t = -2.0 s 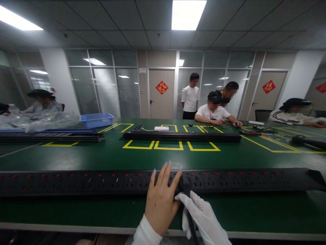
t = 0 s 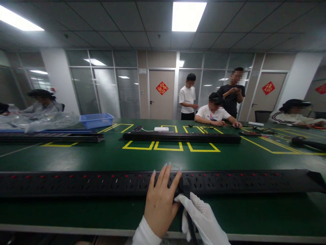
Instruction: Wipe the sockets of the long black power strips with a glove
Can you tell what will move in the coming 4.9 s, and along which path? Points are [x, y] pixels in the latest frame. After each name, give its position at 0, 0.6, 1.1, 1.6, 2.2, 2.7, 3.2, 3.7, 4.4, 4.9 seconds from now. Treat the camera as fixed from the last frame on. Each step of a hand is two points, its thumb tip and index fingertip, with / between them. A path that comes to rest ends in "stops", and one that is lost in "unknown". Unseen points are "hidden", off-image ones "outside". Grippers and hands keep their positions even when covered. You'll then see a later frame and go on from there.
black plug with cable: [185, 185] [185, 185] [185, 185] [185, 185] [185, 185] [186, 185] [185, 185] [192, 186] [199, 185] [198, 186]
right hand: [179, 193]/[179, 207] [179, 193]/[180, 207] [179, 193]/[180, 208] [178, 193]/[178, 207] [178, 194]/[179, 208] [178, 193]/[178, 207] [179, 195]/[178, 207] [193, 193]/[188, 206] [203, 183]/[200, 209] [197, 187]/[198, 215]

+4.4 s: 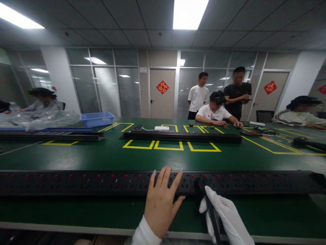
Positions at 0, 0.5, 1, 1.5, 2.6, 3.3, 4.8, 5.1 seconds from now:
black plug with cable: [200, 185] [198, 186] [197, 187] [192, 186] [185, 186] stops
left hand: [183, 190]/[182, 170] [183, 191]/[182, 170] [185, 191]/[182, 171] [180, 190]/[184, 172] [173, 190]/[182, 171] stops
right hand: [204, 183]/[201, 209] [197, 187]/[199, 216] [198, 200]/[198, 211] [191, 198]/[191, 214] [182, 192]/[181, 208] stops

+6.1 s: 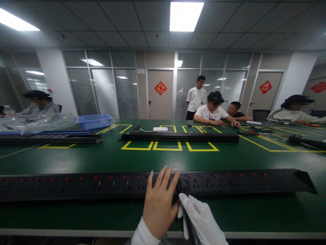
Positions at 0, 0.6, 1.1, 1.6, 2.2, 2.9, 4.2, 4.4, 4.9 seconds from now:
black plug with cable: [183, 186] [183, 186] [183, 186] [183, 186] [184, 185] [184, 186] [182, 186] [191, 187] [200, 184]
left hand: [172, 191]/[180, 171] [173, 191]/[179, 171] [174, 191]/[179, 171] [173, 191]/[180, 171] [173, 191]/[180, 171] [174, 191]/[180, 171] [176, 192]/[179, 171] [180, 191]/[180, 172] [180, 191]/[180, 172]
right hand: [180, 193]/[180, 209] [180, 193]/[178, 208] [180, 193]/[177, 207] [180, 193]/[180, 209] [179, 194]/[178, 207] [180, 192]/[181, 210] [177, 196]/[182, 208] [189, 194]/[190, 212] [207, 181]/[201, 206]

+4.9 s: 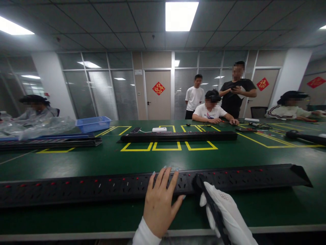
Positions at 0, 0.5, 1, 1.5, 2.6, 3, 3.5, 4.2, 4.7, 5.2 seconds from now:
black plug with cable: [199, 182] [195, 184] [198, 184] [195, 187] [199, 184] [195, 184] [196, 184] [191, 185] [183, 185] [183, 185]
left hand: [180, 190]/[179, 171] [180, 190]/[179, 171] [181, 190]/[179, 171] [180, 190]/[179, 171] [180, 189]/[179, 171] [180, 189]/[179, 172] [179, 189]/[178, 172] [181, 191]/[179, 171] [173, 190]/[179, 171] [174, 190]/[179, 171]
right hand: [205, 179]/[201, 204] [197, 183]/[198, 206] [200, 184]/[201, 208] [195, 189]/[198, 214] [202, 185]/[207, 213] [192, 186]/[199, 214] [196, 182]/[196, 214] [188, 185]/[189, 215] [179, 186]/[177, 210] [179, 186]/[177, 209]

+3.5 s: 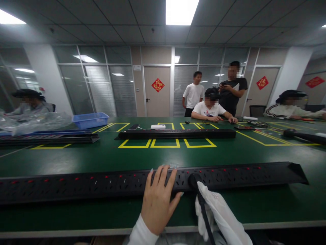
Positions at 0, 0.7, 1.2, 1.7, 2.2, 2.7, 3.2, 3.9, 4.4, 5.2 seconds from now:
black plug with cable: [195, 181] [189, 182] [181, 182] stops
left hand: [178, 187]/[177, 169] [179, 188]/[177, 168] [171, 187]/[177, 168] [172, 187]/[177, 168] [171, 187]/[177, 168] [172, 187]/[177, 169] [178, 189]/[177, 169] [171, 187]/[177, 168] stops
right hand: [194, 180]/[194, 211] [186, 182]/[187, 212] [177, 183]/[174, 207] [177, 183]/[175, 206] [176, 185]/[173, 206] [176, 187]/[176, 207] [179, 195]/[175, 203] [177, 186]/[174, 205] [178, 185]/[174, 198] [179, 190]/[175, 201]

